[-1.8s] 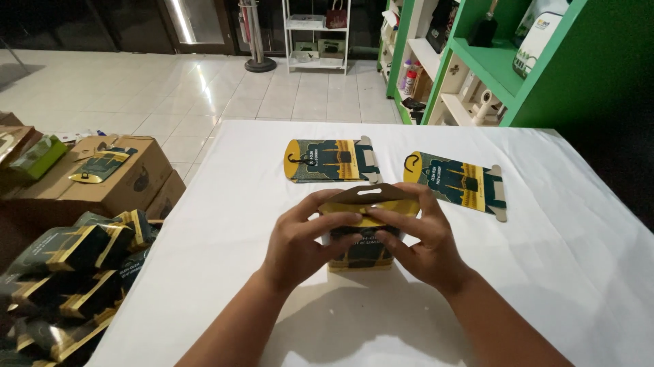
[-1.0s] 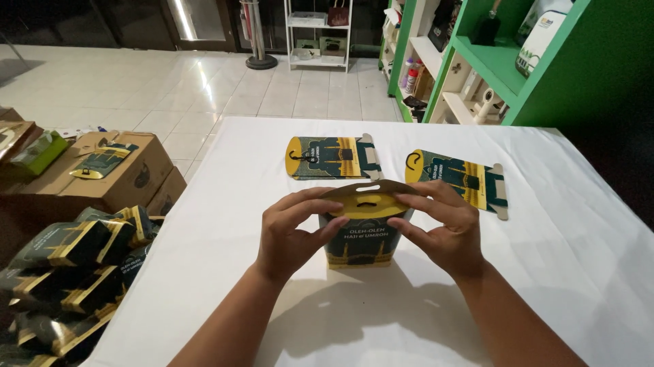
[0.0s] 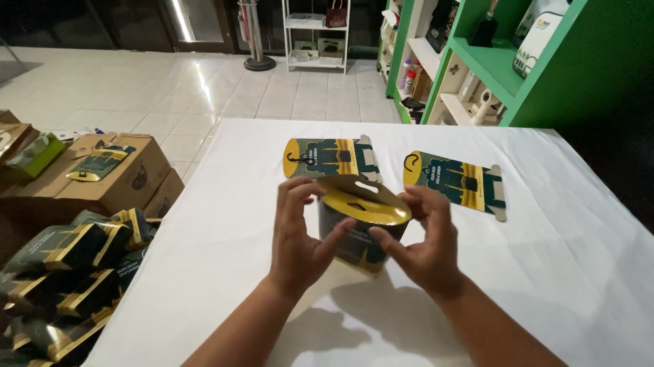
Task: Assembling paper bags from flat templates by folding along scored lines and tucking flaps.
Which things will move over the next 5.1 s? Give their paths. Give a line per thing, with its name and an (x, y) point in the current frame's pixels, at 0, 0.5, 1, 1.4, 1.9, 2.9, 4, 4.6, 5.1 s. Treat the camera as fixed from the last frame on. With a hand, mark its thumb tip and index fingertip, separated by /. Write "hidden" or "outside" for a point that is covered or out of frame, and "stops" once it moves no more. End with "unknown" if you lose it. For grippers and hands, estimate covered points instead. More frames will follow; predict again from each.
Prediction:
green and yellow paper gift bag: (360, 226) (348, 235) (358, 232) (364, 214) (358, 220) (359, 229) (351, 233) (363, 214) (357, 211)
left hand: (352, 220)/(323, 193) (357, 247)/(342, 194) (359, 239)/(351, 209) (352, 231)/(352, 198) (334, 215)/(353, 203) (339, 212)/(354, 215) (359, 248)/(349, 228) (358, 234)/(345, 212) (344, 209)/(343, 198)
right hand: (373, 233)/(409, 188) (364, 241)/(369, 206) (368, 235)/(373, 201) (381, 218)/(380, 196) (401, 214)/(370, 204) (380, 211)/(370, 215) (372, 235)/(365, 223) (395, 255)/(414, 229) (372, 219)/(371, 196)

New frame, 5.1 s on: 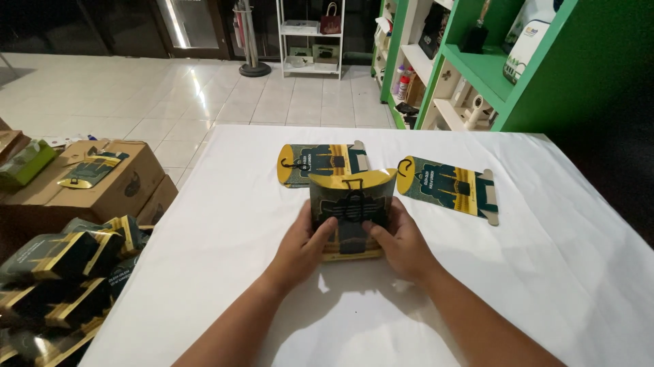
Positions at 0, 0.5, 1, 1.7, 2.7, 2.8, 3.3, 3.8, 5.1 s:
green and yellow paper gift bag: (352, 216) (353, 215) (358, 207) (351, 225) (349, 222) (297, 215) outside outside hidden
left hand: (338, 215)/(337, 203) (335, 211)/(332, 195) (353, 226)/(327, 192) (330, 215)/(330, 202) (338, 241)/(303, 194) (290, 236)/(269, 203) outside (63, 236)/(42, 217) (349, 242)/(343, 225)
right hand: (367, 224)/(366, 201) (369, 218)/(378, 195) (359, 228)/(377, 197) (371, 214)/(363, 206) (375, 214)/(366, 206) (375, 215)/(359, 212) (382, 239)/(380, 218) (381, 223)/(372, 228) (346, 188)/(336, 179)

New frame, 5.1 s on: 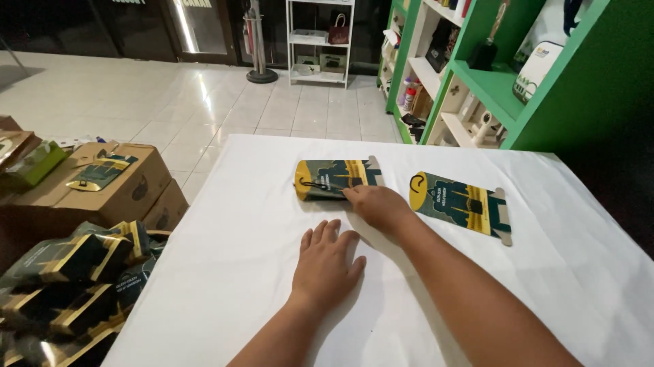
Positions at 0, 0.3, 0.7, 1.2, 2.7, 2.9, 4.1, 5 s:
green and yellow paper gift bag: (335, 180) (365, 152) (364, 227) (363, 248) (386, 249) (386, 250) (386, 242) (382, 248)
left hand: (362, 258)/(356, 241) (361, 257)/(356, 236) (322, 213)/(341, 216) (340, 229)/(349, 236) (390, 278)/(361, 208) (392, 282)/(362, 208) (379, 262)/(343, 210) (347, 237)/(353, 232)
right hand: (358, 203)/(348, 193) (389, 162)/(385, 159) (401, 235)/(394, 222) (392, 245)/(381, 231) (400, 285)/(367, 223) (401, 285)/(369, 223) (403, 243)/(410, 219) (418, 238)/(412, 229)

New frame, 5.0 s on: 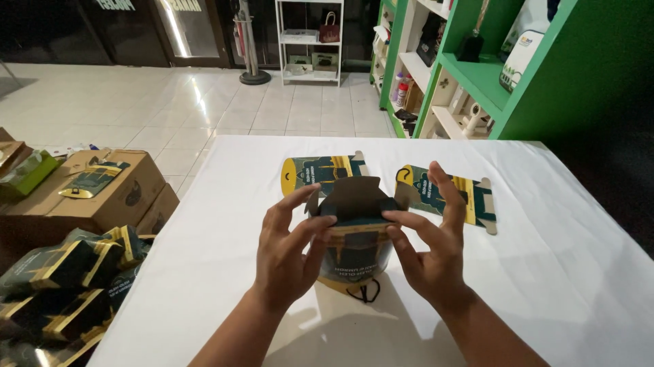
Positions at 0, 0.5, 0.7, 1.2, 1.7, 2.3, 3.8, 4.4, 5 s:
green and yellow paper gift bag: (356, 234) (355, 237) (354, 234) (355, 227) (359, 228) (361, 227) (358, 229) (361, 216) (371, 212)
left hand: (324, 227)/(329, 222) (324, 227)/(330, 221) (318, 218)/(326, 215) (358, 250)/(360, 224) (359, 249)/(357, 233) (359, 249)/(356, 223) (354, 251)/(353, 239) (332, 232)/(315, 199) (360, 249)/(361, 231)
right hand: (393, 225)/(387, 216) (393, 227)/(388, 216) (397, 235)/(385, 221) (370, 254)/(395, 225) (378, 247)/(391, 224) (373, 242)/(374, 221) (372, 245)/(372, 232) (385, 234)/(394, 214) (378, 234)/(371, 213)

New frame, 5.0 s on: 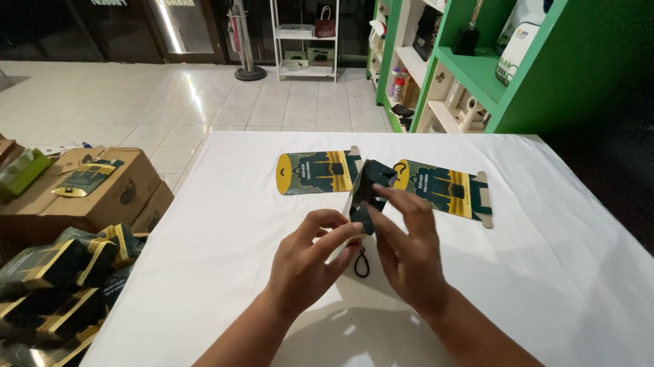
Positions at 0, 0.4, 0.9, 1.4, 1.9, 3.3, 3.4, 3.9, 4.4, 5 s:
green and yellow paper gift bag: (366, 206) (356, 206) (353, 209) (350, 211) (348, 211) (357, 224) (359, 223) (359, 222) (358, 223) (349, 223)
left hand: (356, 244)/(356, 226) (363, 247)/(362, 228) (359, 242)/(355, 228) (357, 249)/(343, 238) (359, 253)/(341, 236) (345, 245)/(350, 219) (353, 250)/(346, 213) (353, 243)/(338, 212) (352, 244)/(340, 218) (333, 237)/(341, 204)
right hand: (374, 228)/(366, 207) (374, 238)/(379, 235) (368, 240)/(369, 231) (362, 245)/(358, 233) (364, 246)/(358, 236) (359, 234)/(364, 233) (364, 231)/(367, 226) (369, 231)/(366, 228) (366, 234)/(368, 235) (374, 235)/(358, 204)

